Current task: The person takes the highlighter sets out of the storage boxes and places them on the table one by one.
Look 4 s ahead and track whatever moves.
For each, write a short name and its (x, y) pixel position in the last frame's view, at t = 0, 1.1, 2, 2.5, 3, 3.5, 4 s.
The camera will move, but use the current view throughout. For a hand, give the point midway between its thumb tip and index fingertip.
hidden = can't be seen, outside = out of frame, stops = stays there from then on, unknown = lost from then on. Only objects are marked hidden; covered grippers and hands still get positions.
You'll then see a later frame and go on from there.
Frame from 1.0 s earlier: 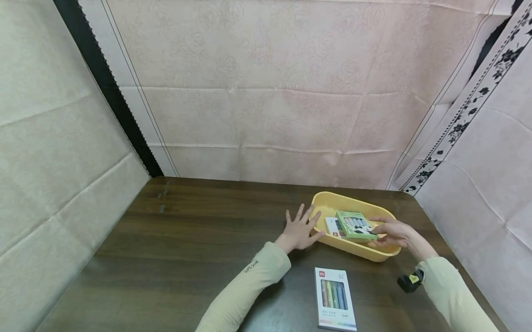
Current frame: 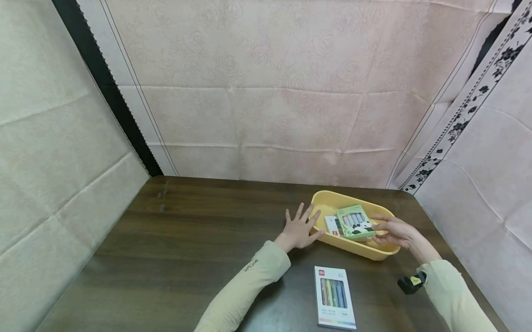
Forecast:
green panda highlighter box: (355, 221) (354, 221) (356, 220) (359, 220) (363, 220) (367, 220) (371, 223)
right hand: (368, 222) (364, 225) (366, 223) (372, 223) (377, 224) (383, 225) (388, 229)

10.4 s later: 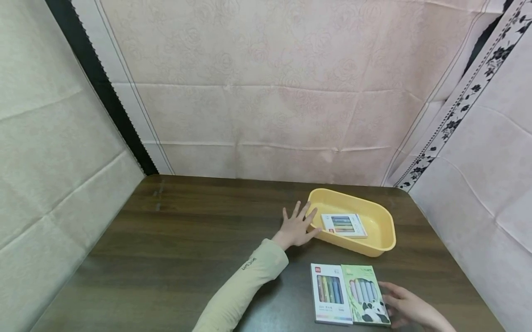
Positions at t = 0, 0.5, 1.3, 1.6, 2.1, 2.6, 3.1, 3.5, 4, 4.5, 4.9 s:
right hand: (379, 293) (378, 292) (382, 288) (380, 285) (376, 269) (377, 255) (374, 243) (369, 233) (370, 228) (369, 222) (365, 220)

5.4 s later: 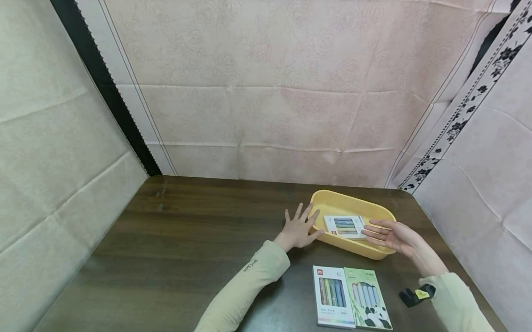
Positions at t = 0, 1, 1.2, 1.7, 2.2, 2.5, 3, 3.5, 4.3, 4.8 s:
white highlighter box: (345, 227) (345, 227) (346, 226) (345, 226) (345, 226) (343, 225) (342, 225) (337, 224) stops
right hand: (371, 221) (370, 224) (370, 225) (368, 224) (363, 221) (360, 219) (357, 219) (355, 221) stops

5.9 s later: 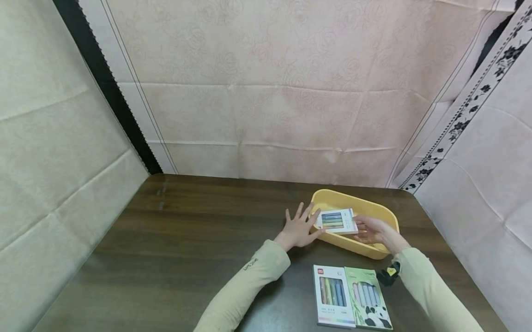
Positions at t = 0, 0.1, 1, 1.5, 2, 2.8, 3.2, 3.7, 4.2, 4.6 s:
white highlighter box: (334, 220) (334, 220) (334, 220) (336, 222) (337, 224) (339, 218) (342, 216) (347, 215) (354, 215) (357, 216)
right hand: (349, 221) (349, 221) (350, 218) (350, 220) (351, 218) (358, 215) (359, 214) (363, 216) (373, 219) (376, 221)

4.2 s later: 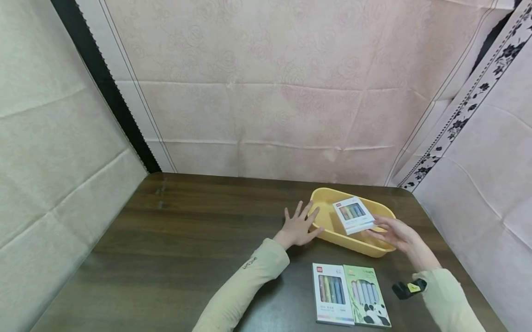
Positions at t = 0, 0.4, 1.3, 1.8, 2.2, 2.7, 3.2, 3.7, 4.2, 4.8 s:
white highlighter box: (353, 214) (356, 215) (365, 223) (369, 227) (376, 232) (386, 241) (395, 247) (399, 259) (404, 267) (405, 281)
right hand: (372, 217) (374, 220) (384, 229) (392, 238) (397, 245) (408, 255) (418, 263) (425, 275) (429, 281) (430, 290)

